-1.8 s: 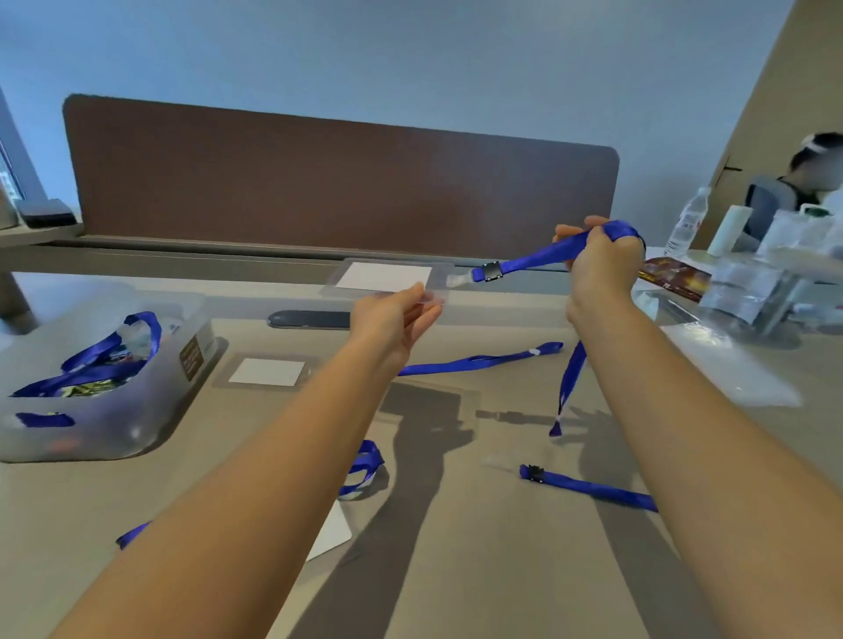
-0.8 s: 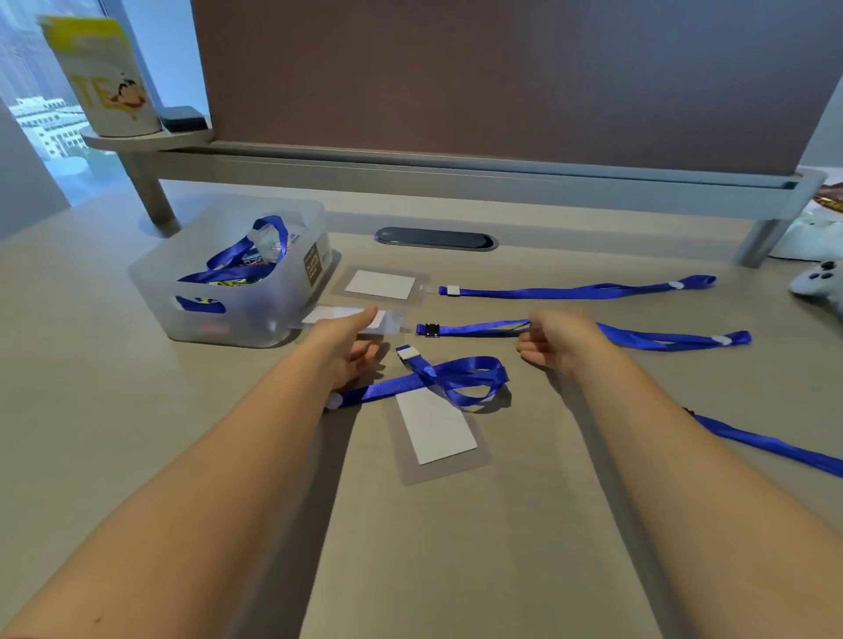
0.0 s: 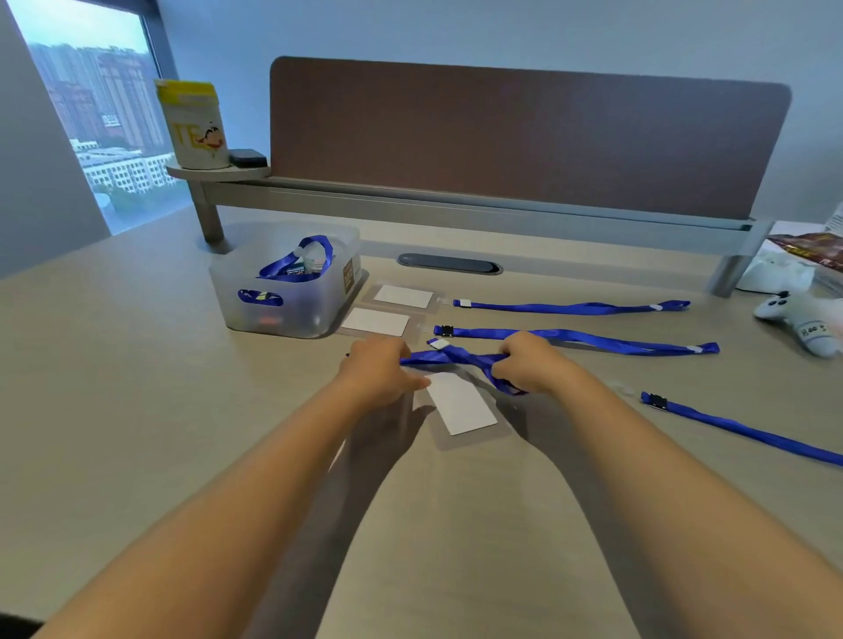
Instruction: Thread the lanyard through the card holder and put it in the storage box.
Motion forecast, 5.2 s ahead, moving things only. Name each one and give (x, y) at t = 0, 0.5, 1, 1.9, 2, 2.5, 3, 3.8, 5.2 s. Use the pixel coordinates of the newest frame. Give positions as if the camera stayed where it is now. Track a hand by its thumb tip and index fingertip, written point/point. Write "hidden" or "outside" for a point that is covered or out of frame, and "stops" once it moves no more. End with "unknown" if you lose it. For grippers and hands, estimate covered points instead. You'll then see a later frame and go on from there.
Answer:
clear card holder with white card: (460, 402) (487, 385) (419, 364) (408, 352) (409, 344) (449, 358) (416, 356) (446, 362) (325, 272)
blue lanyard with white clasp: (461, 360) (517, 255) (515, 341) (498, 428) (507, 428) (531, 451) (526, 450) (501, 455) (470, 440)
left hand: (429, 369)/(408, 350) (492, 357)/(467, 344) (445, 320)/(436, 313) (431, 296)/(428, 300) (425, 289)/(425, 291) (450, 301)/(440, 279) (441, 287)/(426, 283) (417, 268)/(429, 281) (310, 258)/(304, 252)
right hand: (495, 371)/(493, 378) (528, 246)/(515, 240) (537, 329)/(533, 343) (446, 332)/(463, 328) (452, 327)/(467, 328) (455, 299)/(444, 309) (437, 291)/(441, 309) (424, 267)/(423, 280) (391, 269)/(388, 281)

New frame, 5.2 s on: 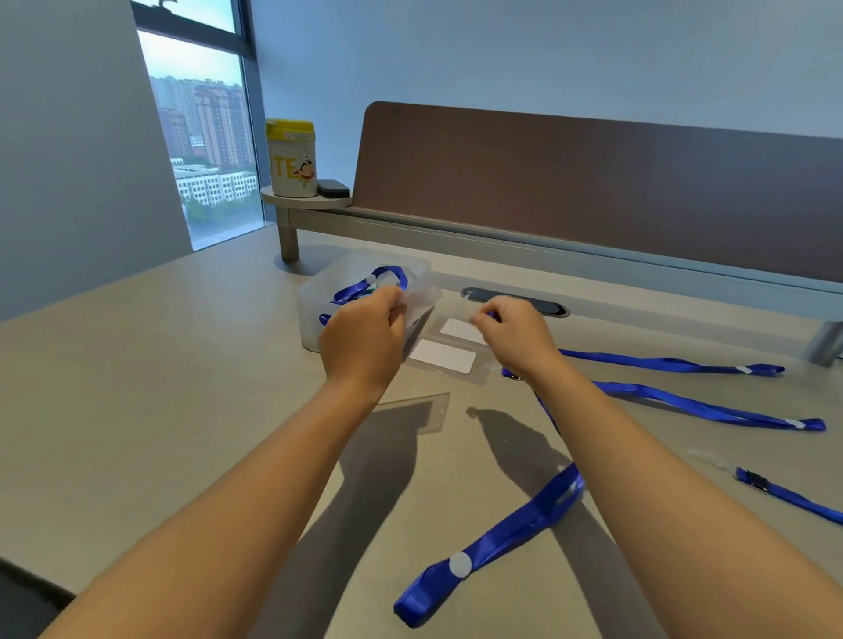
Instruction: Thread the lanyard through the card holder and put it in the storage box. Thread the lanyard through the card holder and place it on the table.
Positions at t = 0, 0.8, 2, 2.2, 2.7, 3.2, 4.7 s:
clear card holder with white card: (411, 308) (452, 387) (298, 267) (293, 273) (399, 263) (607, 384) (553, 397)
blue lanyard with white clasp: (553, 501) (515, 519) (360, 232) (365, 269) (381, 301) stops
blue lanyard with black and white buckle: (806, 505) (806, 505) (806, 505) (806, 505) (806, 505) (806, 505) (744, 563)
left hand: (402, 296)/(395, 288) (440, 392)/(436, 377) (289, 233)/(288, 238) (284, 239)/(283, 243) (389, 250)/(391, 245) (607, 374)/(623, 360) (563, 347)/(563, 337)
right hand: (475, 311)/(469, 322) (516, 501)/(508, 465) (404, 226)/(401, 218) (390, 267)/(391, 262) (463, 304)/(452, 299) (742, 465)/(727, 453) (608, 361)/(597, 382)

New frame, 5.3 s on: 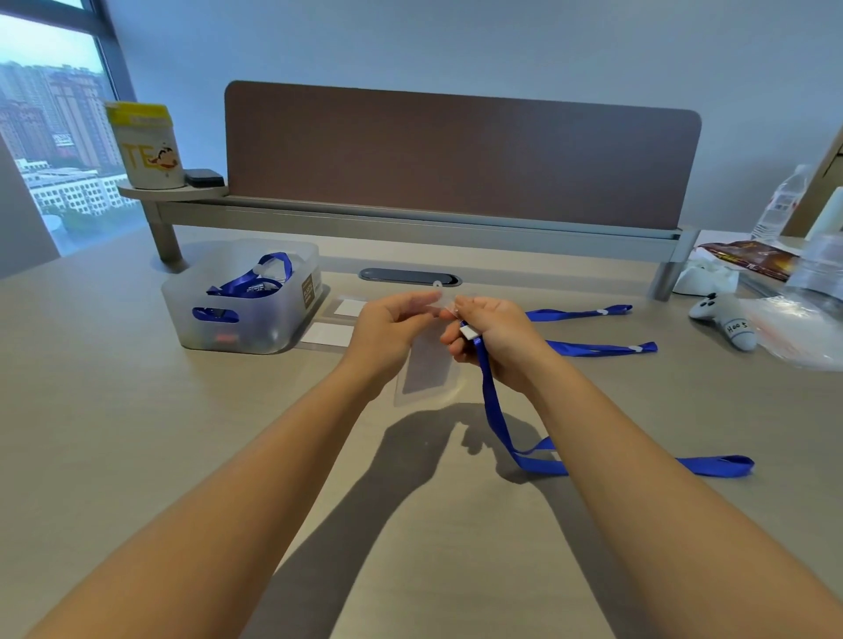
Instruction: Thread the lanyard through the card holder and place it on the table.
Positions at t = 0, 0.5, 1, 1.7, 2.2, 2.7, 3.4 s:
clear card holder with white card: (428, 358) (369, 298) (423, 331) (426, 337) (354, 288) (374, 291) (360, 338)
blue lanyard with black and white buckle: (537, 462) (534, 463) (533, 444) (534, 433) (531, 458) (553, 448) (570, 354)
left hand: (426, 304)/(432, 284) (408, 348)/(432, 320) (432, 297)/(434, 297) (415, 290)/(406, 325) (372, 308)/(372, 305) (398, 293)/(401, 295) (385, 348)/(381, 340)
right hand: (452, 295)/(437, 317) (440, 304)/(432, 329) (433, 304)/(421, 320) (429, 294)/(413, 308) (436, 334)/(431, 344) (414, 375)/(405, 338) (576, 343)/(567, 338)

